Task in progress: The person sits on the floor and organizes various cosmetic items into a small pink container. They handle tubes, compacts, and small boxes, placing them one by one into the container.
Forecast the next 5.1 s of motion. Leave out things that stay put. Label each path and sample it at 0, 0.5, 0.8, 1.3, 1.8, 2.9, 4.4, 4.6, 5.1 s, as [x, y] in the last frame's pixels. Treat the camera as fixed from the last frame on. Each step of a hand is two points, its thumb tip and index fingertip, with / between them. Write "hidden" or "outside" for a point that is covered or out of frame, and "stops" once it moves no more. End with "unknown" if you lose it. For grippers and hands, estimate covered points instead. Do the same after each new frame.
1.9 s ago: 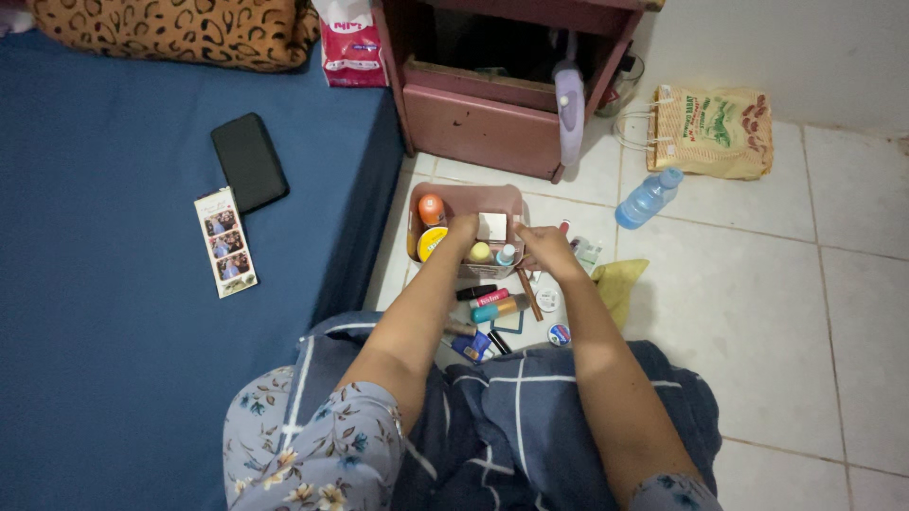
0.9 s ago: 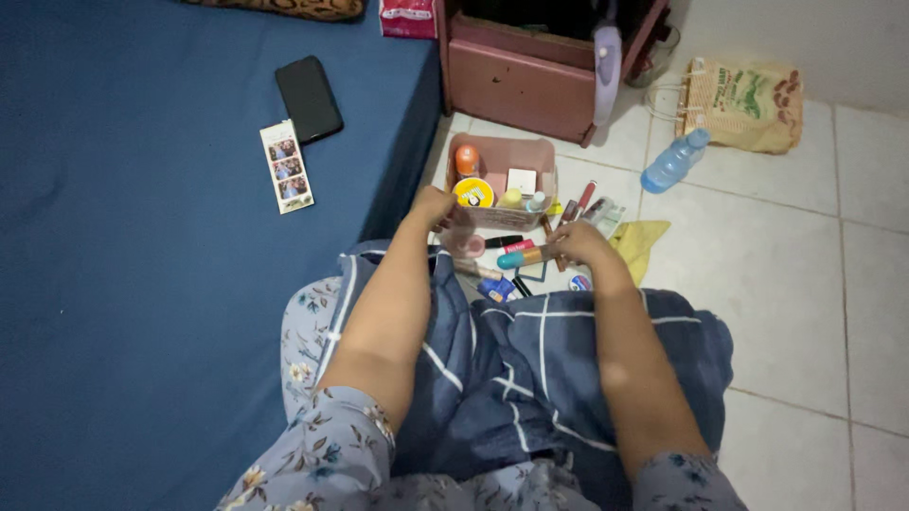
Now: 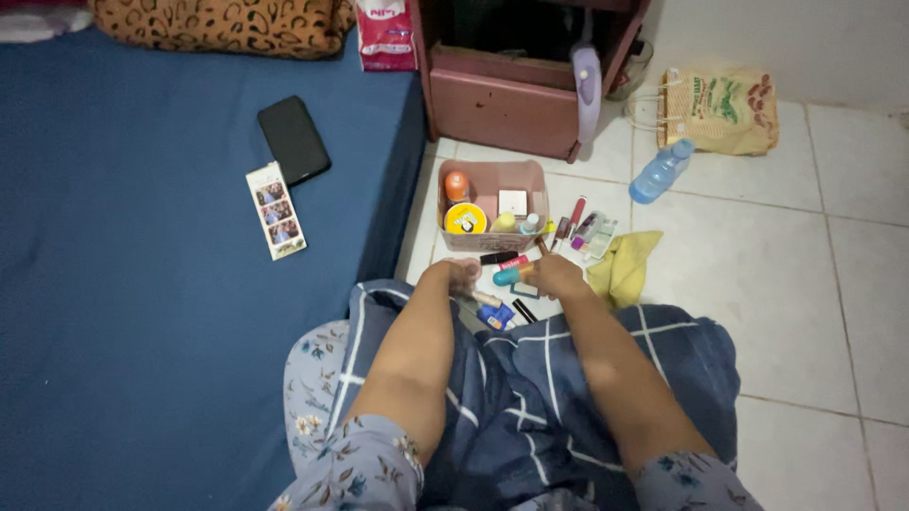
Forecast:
teal and orange bottle with dark cap: [516, 274] [516, 274] [516, 274] [513, 274] [524, 260] [482, 215] [510, 185] [534, 175] [519, 196]
left hand: [480, 284]/[467, 283] [499, 244]/[482, 254] [478, 271]/[467, 269] [469, 293]/[458, 281] [508, 277]/[500, 257] [486, 199]/[483, 203] [493, 217]/[486, 190] [466, 194]/[458, 178] [466, 196]/[464, 189]
right hand: [523, 277]/[531, 279] [596, 239]/[598, 232] [574, 268]/[570, 255] [535, 277]/[527, 263] [540, 264]/[537, 251] [540, 205]/[566, 185] [526, 190]/[528, 177] [550, 181]/[562, 161] [527, 202]/[536, 182]

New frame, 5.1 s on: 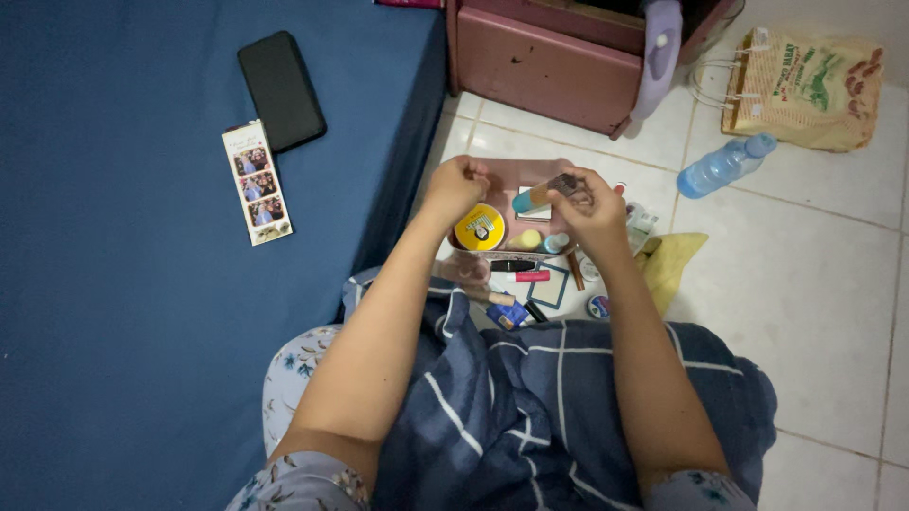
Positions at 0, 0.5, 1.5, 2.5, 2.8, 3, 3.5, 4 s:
teal and orange bottle with dark cap: [545, 194] [549, 195] [493, 175] [468, 165] stops
left hand: [484, 181]/[483, 172] [474, 177]/[471, 165] [500, 196]/[493, 162] [481, 176]/[468, 149] [480, 171]/[466, 144] stops
right hand: [552, 195]/[565, 172] [553, 203]/[563, 178] [495, 303]/[487, 275] [478, 280]/[475, 274] [478, 279]/[474, 268] [478, 279]/[477, 275] [499, 272]/[493, 254] [517, 218]/[536, 213]

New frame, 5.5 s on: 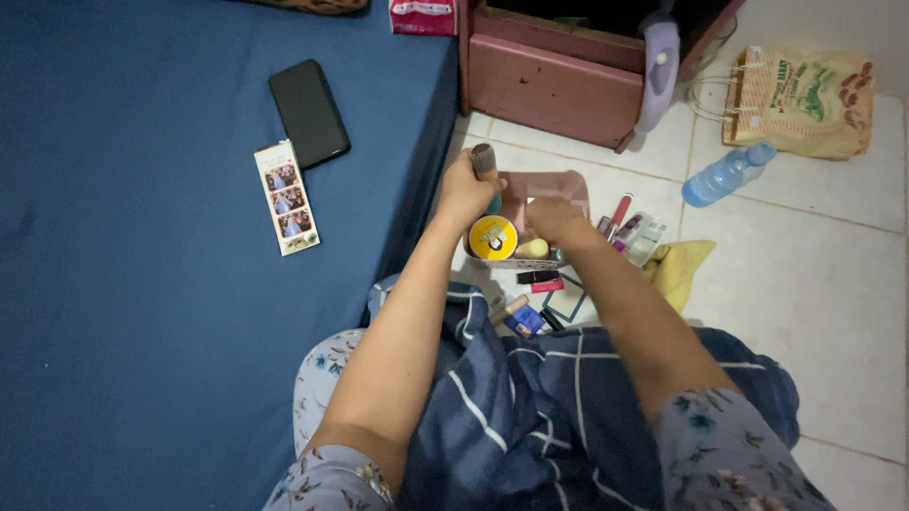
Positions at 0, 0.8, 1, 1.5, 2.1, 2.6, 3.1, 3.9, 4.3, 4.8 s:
teal and orange bottle with dark cap: [487, 175] [494, 188] [492, 184] [491, 181] [502, 182] [493, 176] [474, 170] [474, 170] [467, 167] [456, 155]
small light-blue spray bottle with white cap: hidden [558, 250] [563, 247] [575, 212] [524, 174] [514, 172] [494, 172] [494, 172] [489, 172] [479, 152]
clear bottle with pale yellow cap: [535, 248] [535, 248] [535, 248] [535, 248] [535, 248] [529, 246] [535, 241] [547, 220] [523, 195] [507, 184]
left hand: [502, 183]/[483, 160] [506, 197]/[493, 172] [500, 190]/[486, 163] [518, 192]/[501, 173] [529, 195]/[513, 176] [523, 189]/[504, 174] [503, 187]/[483, 166] [504, 187]/[485, 166] [497, 184]/[475, 162] [491, 164]/[473, 149]
right hand: [533, 230]/[537, 229] [561, 255]/[564, 240] [564, 251]/[567, 239] [577, 208]/[586, 186] [537, 237]/[545, 201] [532, 266]/[522, 238] [542, 257]/[533, 232] [554, 224]/[556, 202] [522, 200]/[532, 184] [502, 186]/[509, 176]

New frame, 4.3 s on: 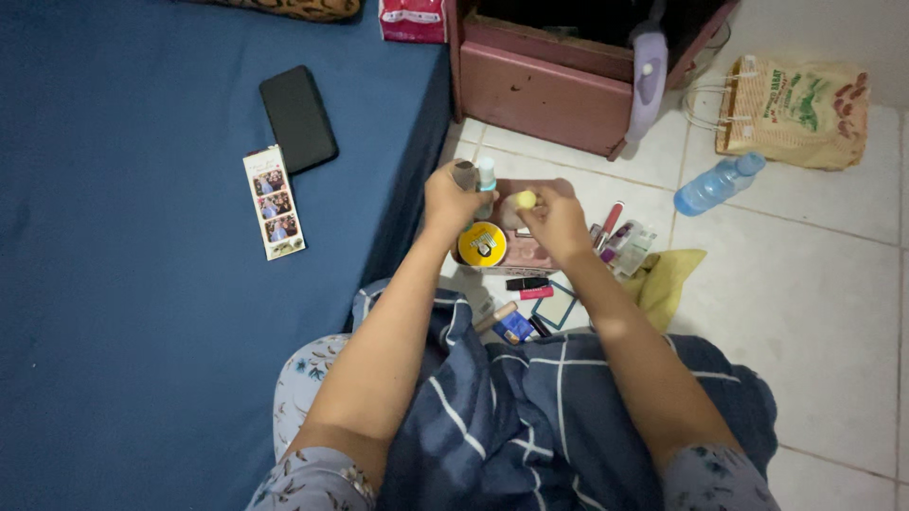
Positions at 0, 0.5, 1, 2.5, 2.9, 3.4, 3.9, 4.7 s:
teal and orange bottle with dark cap: [464, 179] [453, 166] [454, 168] [462, 172] [469, 177] [479, 180] [518, 193] [514, 214]
small light-blue spray bottle with white cap: [486, 183] [476, 164] [477, 166] [514, 206] [512, 209] [514, 201] [513, 197] [513, 189]
clear bottle with pale yellow cap: [520, 206] [503, 195] [500, 200] [493, 195] stops
left hand: [495, 195]/[473, 173] [488, 176]/[470, 161] [488, 178]/[468, 161] [480, 165]/[468, 156] [481, 175]/[474, 168] [493, 186]/[481, 171] [523, 217]/[522, 168] [486, 204]/[479, 186]
right hand: [519, 211]/[529, 194] [500, 197]/[506, 187] [499, 211]/[503, 183] [520, 204]/[528, 192] [515, 214]/[518, 198] [517, 208]/[524, 190] [529, 208]/[531, 184] [509, 226]/[519, 205]

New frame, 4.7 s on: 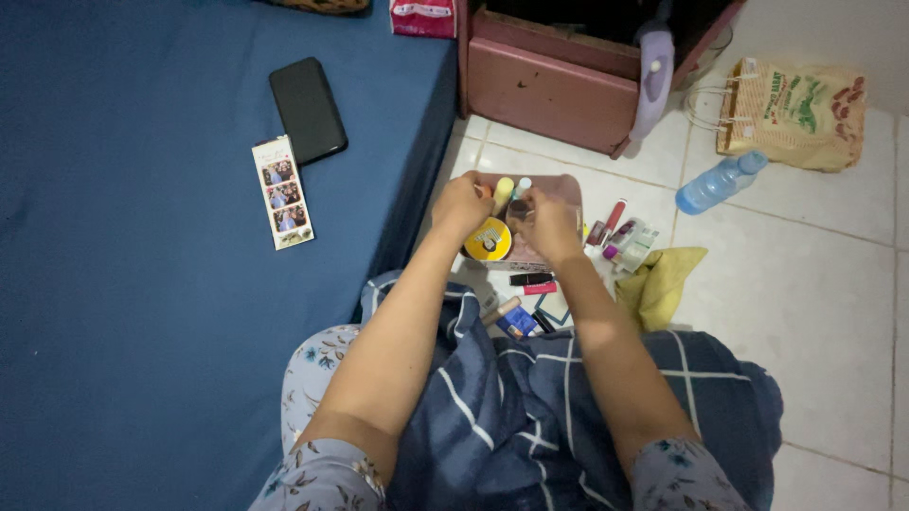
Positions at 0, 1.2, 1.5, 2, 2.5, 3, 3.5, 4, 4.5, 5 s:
left hand: [490, 202]/[483, 184] [485, 188]/[482, 187] [500, 239]/[498, 227] [487, 254]/[492, 245] [481, 248]/[490, 237] [486, 249]/[491, 227] [494, 236]/[496, 222] [499, 226]/[502, 213] stops
right hand: [512, 224]/[523, 204] [606, 207]/[605, 195] [622, 249]/[624, 250] [538, 302]/[542, 295] [530, 293]/[528, 273] [530, 290]/[531, 280] [512, 300]/[531, 289] [523, 231]/[526, 231] [530, 234]/[527, 227] [523, 247]/[527, 236]

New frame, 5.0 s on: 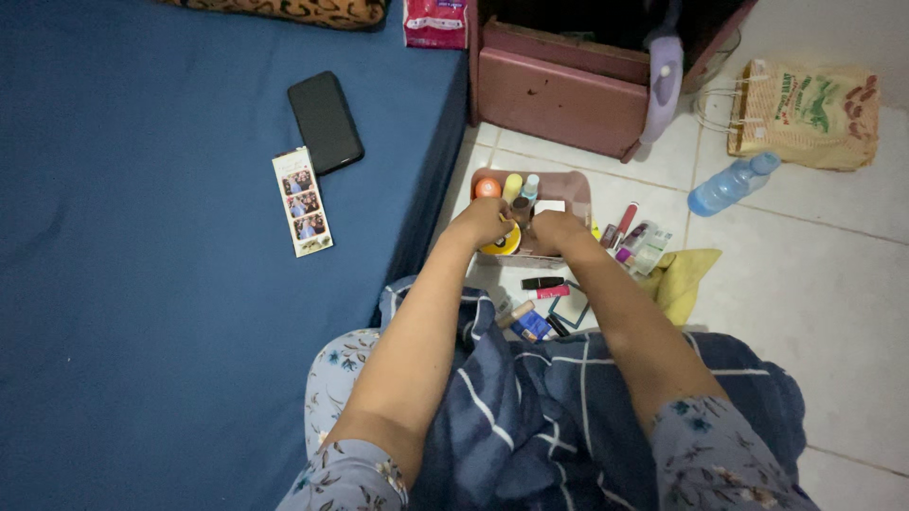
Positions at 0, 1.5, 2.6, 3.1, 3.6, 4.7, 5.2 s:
yellow and white tube: [595, 234] [595, 234] [595, 234] [595, 234] [595, 234] [603, 174] [528, 193]
left hand: [511, 228]/[507, 221] [504, 233]/[502, 220] [505, 230]/[502, 217] [508, 230]/[508, 219] [515, 208]/[517, 202] [514, 202]/[517, 190] [543, 205]/[528, 201]
right hand: [533, 252]/[538, 241] [539, 255]/[539, 245] [536, 243]/[538, 245] [564, 194]/[560, 187] [599, 208]/[603, 200] [612, 187]/[621, 182] [582, 201]/[576, 188]

